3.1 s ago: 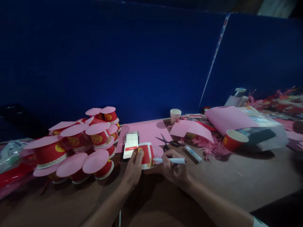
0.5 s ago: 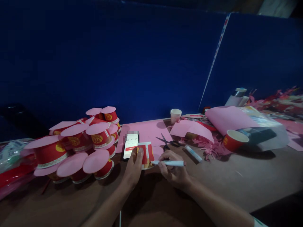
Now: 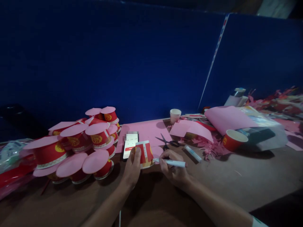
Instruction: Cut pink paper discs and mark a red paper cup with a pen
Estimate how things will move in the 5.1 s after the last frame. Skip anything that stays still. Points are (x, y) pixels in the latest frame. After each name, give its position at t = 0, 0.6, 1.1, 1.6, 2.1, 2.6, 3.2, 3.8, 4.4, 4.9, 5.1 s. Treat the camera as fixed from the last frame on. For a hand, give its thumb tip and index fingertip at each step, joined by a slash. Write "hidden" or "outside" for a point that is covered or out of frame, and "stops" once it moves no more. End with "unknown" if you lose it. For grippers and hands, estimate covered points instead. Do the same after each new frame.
right hand: (162, 159)/(161, 162) (162, 160)/(162, 162) (162, 160)/(162, 163) (163, 160)/(162, 164) (163, 159)/(162, 162) (161, 160)/(161, 164) (161, 160)/(160, 164) (159, 163)/(159, 166) (159, 163)/(158, 168) (161, 159)/(161, 164) (161, 158)/(161, 164)

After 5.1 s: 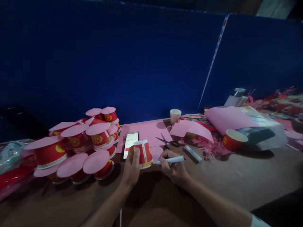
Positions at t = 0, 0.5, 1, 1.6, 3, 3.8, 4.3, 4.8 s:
left hand: (138, 148)/(139, 145) (138, 148)/(141, 146) (139, 148)/(143, 148) (141, 149)/(144, 149) (141, 149)/(144, 148) (140, 149)/(143, 147) (140, 149)/(142, 147) (143, 149)/(144, 149)

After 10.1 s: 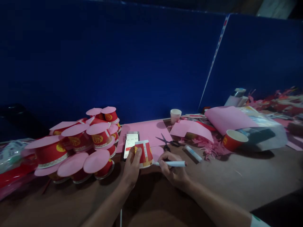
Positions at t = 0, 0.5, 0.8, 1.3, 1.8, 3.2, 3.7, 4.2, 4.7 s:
red paper cup with white stripe: (143, 154) (143, 154) (143, 154) (143, 154) (143, 154) (152, 156) stops
white marker pen: (169, 163) (169, 164) (170, 162) (170, 163) (169, 164) (175, 154) (177, 152) (175, 152) (174, 152)
right hand: (161, 160)/(160, 164) (161, 161)/(160, 165) (162, 159)/(161, 163) (162, 159)/(162, 164) (161, 161)/(161, 166) (168, 153)/(166, 149) (170, 152)/(169, 149) unknown

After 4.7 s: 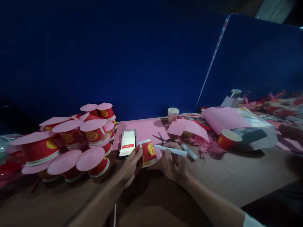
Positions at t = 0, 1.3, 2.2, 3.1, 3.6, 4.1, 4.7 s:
white marker pen: (171, 150) (166, 162) (167, 154) stops
right hand: (168, 150)/(165, 150) (163, 164)/(161, 168) (162, 154)/(159, 154) (162, 153)/(158, 150) (162, 153)/(158, 150) (162, 153)/(157, 152) (161, 153)/(158, 154)

